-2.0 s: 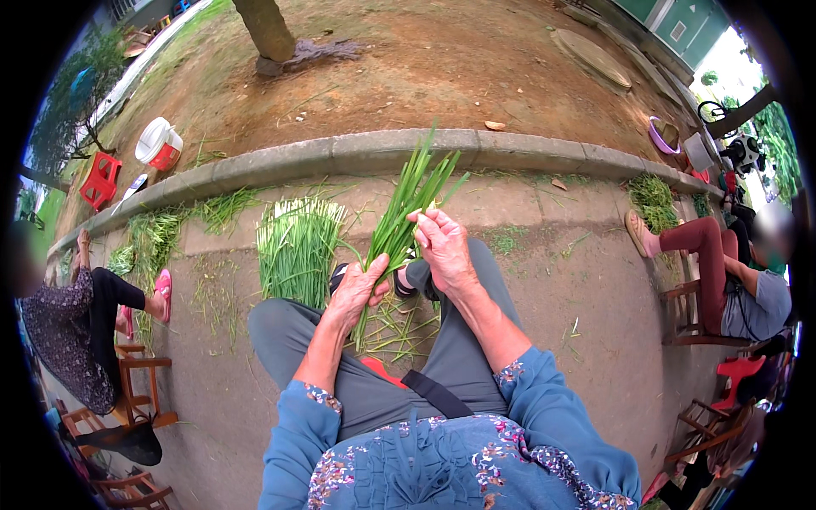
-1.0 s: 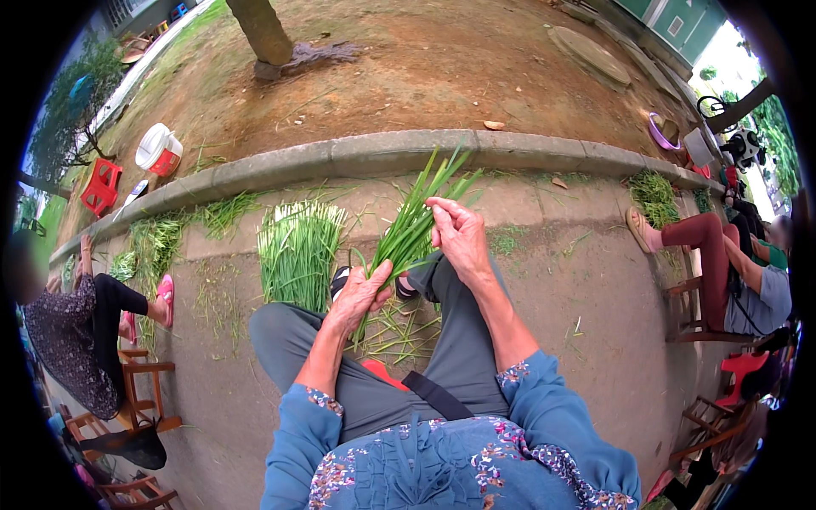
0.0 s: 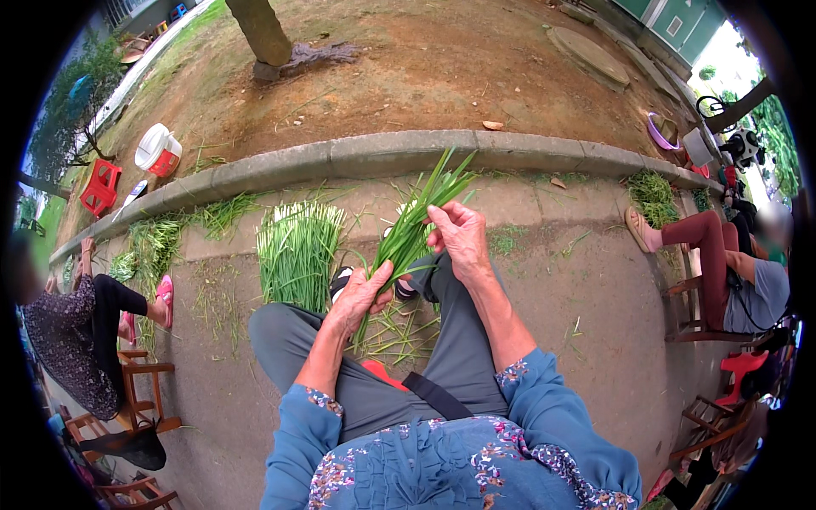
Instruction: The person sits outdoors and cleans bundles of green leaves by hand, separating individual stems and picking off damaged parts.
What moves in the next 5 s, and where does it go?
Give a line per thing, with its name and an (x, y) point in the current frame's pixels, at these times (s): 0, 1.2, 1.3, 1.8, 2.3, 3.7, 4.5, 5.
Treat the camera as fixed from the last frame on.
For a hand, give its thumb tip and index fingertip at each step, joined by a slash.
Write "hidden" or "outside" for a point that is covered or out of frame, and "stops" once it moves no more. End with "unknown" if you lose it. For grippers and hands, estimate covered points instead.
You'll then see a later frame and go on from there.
bunch of long green leaves: (405, 237) (404, 237) (404, 237) (403, 236) (404, 237) (403, 240) (404, 243) (376, 220)
left hand: (390, 262)/(404, 282) (390, 262)/(407, 283) (391, 262)/(408, 281) (391, 262)/(409, 280) (392, 262)/(409, 283) (392, 263)/(407, 283) (399, 268)/(412, 287) (367, 251)/(383, 265)
right hand: (431, 207)/(427, 212) (425, 216)/(421, 209) (424, 215)/(424, 211) (424, 212)/(429, 213) (426, 212)/(431, 215) (417, 218)/(414, 217) (420, 214)/(421, 218) (407, 299)/(415, 299)

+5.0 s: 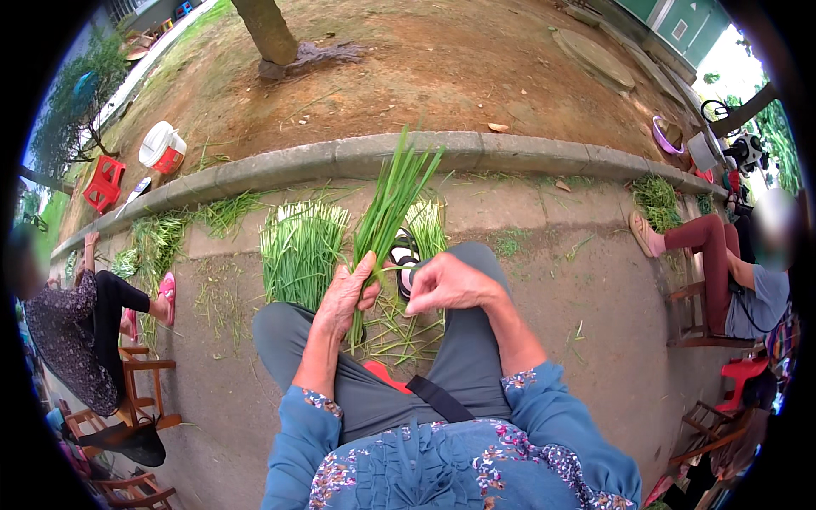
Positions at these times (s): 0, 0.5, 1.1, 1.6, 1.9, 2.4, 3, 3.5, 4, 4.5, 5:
bunch of long green leaves: (381, 222) (383, 223) (385, 227) (393, 233) (392, 233) (397, 237) (402, 239) (404, 240) (397, 235) (388, 232) (391, 232)
left hand: (371, 253)/(388, 267) (369, 253)/(391, 270) (370, 255)/(394, 276) (375, 258)/(399, 283) (373, 257)/(399, 283) (377, 261)/(400, 289) (381, 264)/(401, 293) (385, 263)/(403, 292) (379, 259)/(400, 287) (372, 255)/(396, 282) (375, 255)/(397, 281)
right hand: (411, 302)/(419, 301) (443, 220)/(438, 232) (473, 203)/(472, 197) (457, 205)/(454, 192) (453, 206)/(447, 200) (442, 207)/(456, 188) (442, 205)/(442, 200) (440, 208)/(450, 210) (440, 215)/(444, 219) (425, 230)/(426, 226) (427, 231)/(424, 222)

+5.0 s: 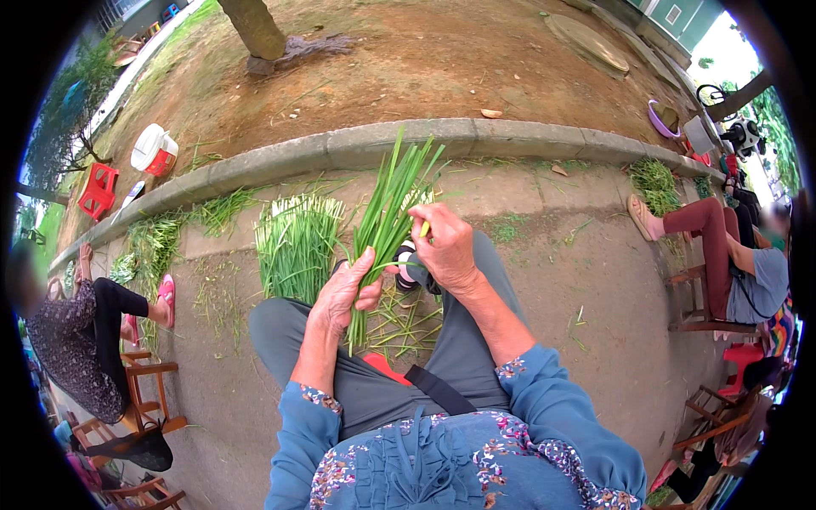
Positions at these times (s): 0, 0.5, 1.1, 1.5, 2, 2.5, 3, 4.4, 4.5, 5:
bunch of long green leaves: (384, 222) (381, 222) (360, 212) (364, 218) (376, 224) (368, 221) (364, 221) (372, 225) stops
left hand: (368, 246)/(392, 271) (370, 242)/(392, 266) (344, 241)/(372, 266) (349, 247)/(375, 274) (360, 250)/(381, 281) (354, 249)/(376, 276) (349, 249)/(375, 276) (351, 253)/(375, 284) (347, 253)/(374, 286) (346, 261)/(371, 297)
right hand: (420, 220)/(417, 211) (440, 210)/(435, 201) (416, 298)/(417, 288) (453, 192)/(454, 181) (444, 193)/(438, 179) (455, 202)/(449, 192) (471, 185)/(466, 182) (464, 188)/(458, 196) (474, 181)/(468, 194) (456, 173)/(451, 154)

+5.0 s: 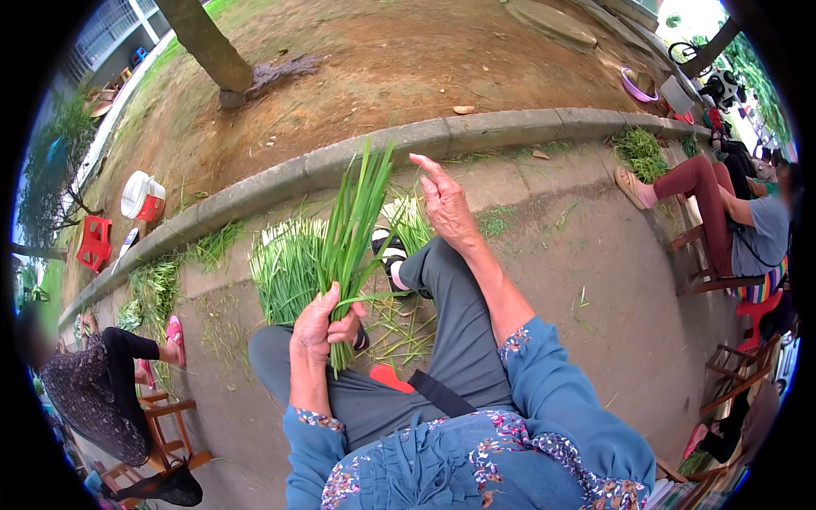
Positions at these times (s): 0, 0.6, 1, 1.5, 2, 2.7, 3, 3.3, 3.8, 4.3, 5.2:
bunch of long green leaves: (348, 249) (389, 262) (383, 260) (366, 257) (305, 243) (316, 245) (323, 246) (325, 247) (325, 246) (335, 247) (334, 247)
left hand: (329, 282)/(359, 314) (362, 296)/(379, 319) (356, 296)/(375, 322) (339, 290)/(367, 320) (296, 277)/(335, 300) (304, 279)/(341, 306) (311, 281)/(346, 308) (311, 282)/(347, 307) (311, 280)/(346, 307) (320, 280)/(352, 308) (323, 273)/(353, 299)
right hand: (424, 178)/(416, 160) (429, 185)/(417, 167) (426, 195)/(420, 187) (462, 170)/(459, 177) (393, 287)/(393, 287) (396, 234)/(396, 225) (397, 215)/(381, 209) (389, 227)/(376, 226) (391, 221)/(388, 209) (388, 222)/(378, 222) (390, 229)/(385, 237)

